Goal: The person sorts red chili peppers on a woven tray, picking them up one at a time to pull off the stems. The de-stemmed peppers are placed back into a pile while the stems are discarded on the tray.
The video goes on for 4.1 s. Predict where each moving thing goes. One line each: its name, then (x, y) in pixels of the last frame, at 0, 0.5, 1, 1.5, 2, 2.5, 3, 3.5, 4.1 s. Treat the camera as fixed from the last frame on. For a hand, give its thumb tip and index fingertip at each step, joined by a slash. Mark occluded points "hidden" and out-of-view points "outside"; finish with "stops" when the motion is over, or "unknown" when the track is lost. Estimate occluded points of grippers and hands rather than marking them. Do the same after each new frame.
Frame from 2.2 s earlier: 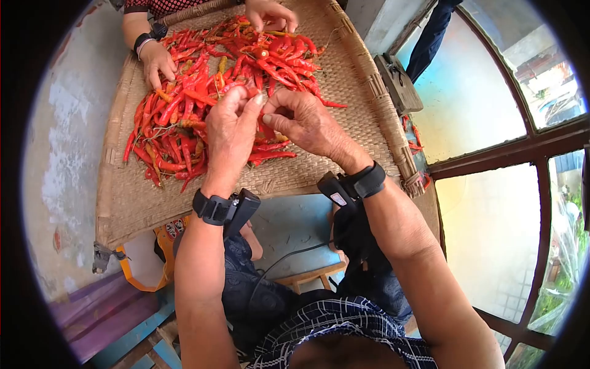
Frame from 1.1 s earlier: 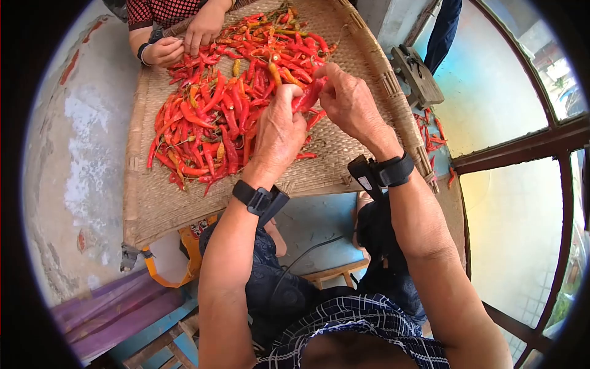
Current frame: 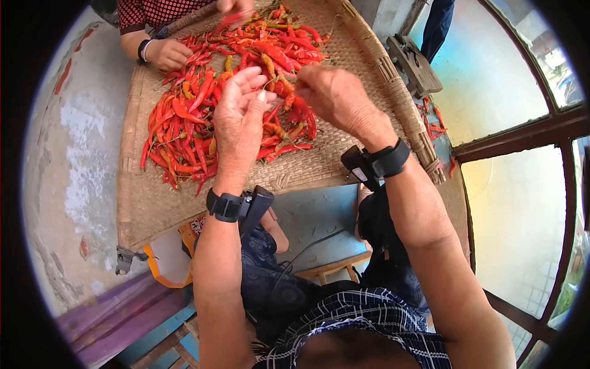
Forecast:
orange-red chili pepper: hidden hidden (326, 96) (322, 79) hidden hidden hidden hidden hidden
red chili pepper: hidden hidden hidden hidden hidden hidden (285, 101) (294, 89) (303, 70)
left hand: (264, 91)/(264, 80) (289, 111)/(284, 92) (316, 112)/(314, 101) (301, 91)/(301, 81) (325, 124)/(327, 110) (274, 107)/(270, 97) (283, 114)/(275, 103) (312, 117)/(314, 106) (274, 74)/(275, 75)
right hand: (299, 95)/(303, 86) (305, 114)/(317, 105) (367, 71)/(363, 60) (341, 88)/(341, 82) (328, 91)/(331, 92) (319, 101)/(324, 94) (307, 93)/(314, 95) (302, 90)/(315, 96) (309, 85)/(317, 81)

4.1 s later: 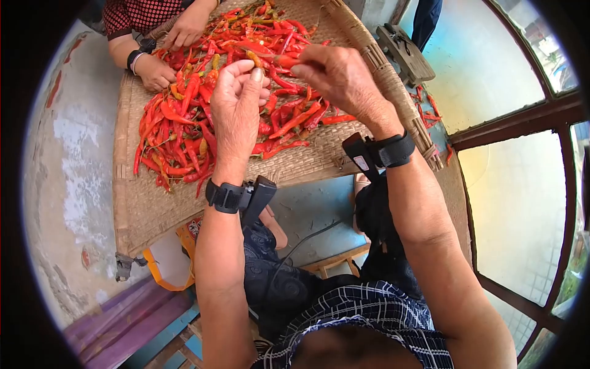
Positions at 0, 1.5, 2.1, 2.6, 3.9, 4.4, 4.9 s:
left hand: (258, 69)/(260, 70) (261, 112)/(253, 98) (253, 99)/(249, 95) (259, 95)/(261, 90) (249, 113)/(242, 95) (276, 109)/(270, 86) (264, 106)/(258, 74)
right hand: (294, 78)/(303, 73) (323, 67)/(331, 65) (298, 101)/(297, 94) (318, 56)/(323, 47) (300, 89)/(302, 78) (297, 102)/(291, 88) (304, 82)/(310, 77)

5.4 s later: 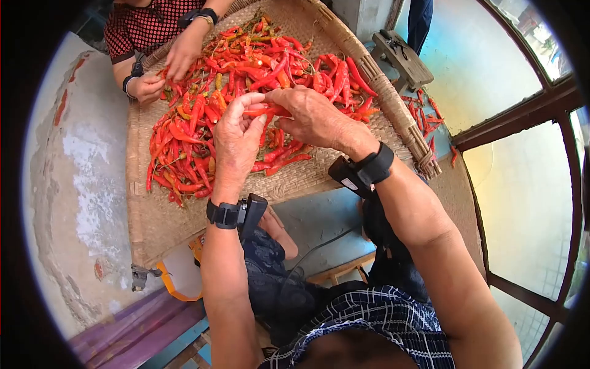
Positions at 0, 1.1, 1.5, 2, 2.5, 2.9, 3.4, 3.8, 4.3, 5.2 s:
left hand: (264, 117)/(260, 93) (257, 125)/(251, 113) (253, 115)/(256, 107) (267, 153)/(267, 144) (271, 129)/(272, 116) (272, 134)/(275, 126) (266, 133)/(259, 125) (276, 132)/(273, 126) (269, 125)/(262, 111) (264, 132)/(260, 123)
right hand: (278, 118)/(272, 102) (333, 71)/(329, 55) (277, 117)/(281, 110) (297, 105)/(293, 85) (341, 68)/(342, 61) (296, 117)/(293, 113) (302, 78)/(300, 71) (299, 95)/(298, 88) (290, 94)/(290, 82) (311, 94)/(310, 88)

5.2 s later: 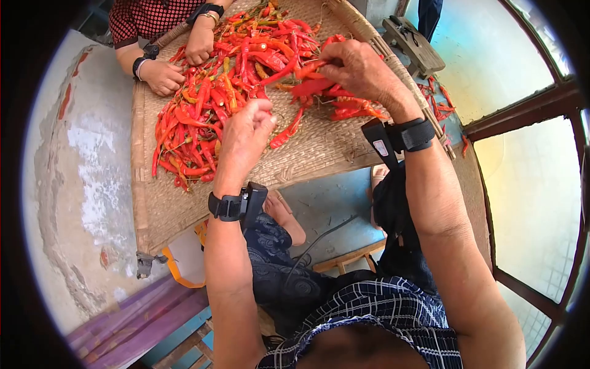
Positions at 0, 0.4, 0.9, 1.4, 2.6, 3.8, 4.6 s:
long red chili pepper: (287, 132) (285, 117) (328, 41) hidden hidden hidden hidden
red chili pepper: hidden hidden hidden (266, 102) (332, 49) hidden hidden
left hand: (272, 113)/(268, 104) (279, 126)/(275, 124) (263, 128)/(256, 108) (265, 120)/(262, 115) (272, 117)/(271, 99) (261, 134)/(261, 125) (275, 142)/(271, 133)
right hand: (321, 74)/(319, 68) (288, 103)/(280, 84) (333, 46)/(332, 32) (294, 90)/(291, 87) (335, 45)/(341, 40) (331, 47)/(342, 34) (317, 70)/(316, 60)

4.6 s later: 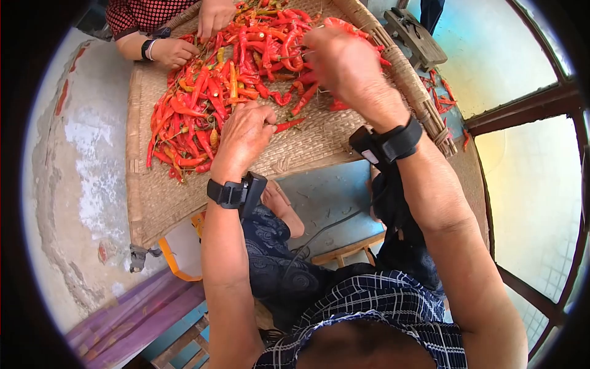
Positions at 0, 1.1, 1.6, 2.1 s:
left hand: (271, 130)/(267, 121) (293, 91)/(287, 81) (269, 101)/(272, 95) (266, 68)/(256, 49)
right hand: (315, 56)/(314, 46) (313, 53)/(317, 46) (298, 89)/(299, 84) (284, 109)/(283, 107)

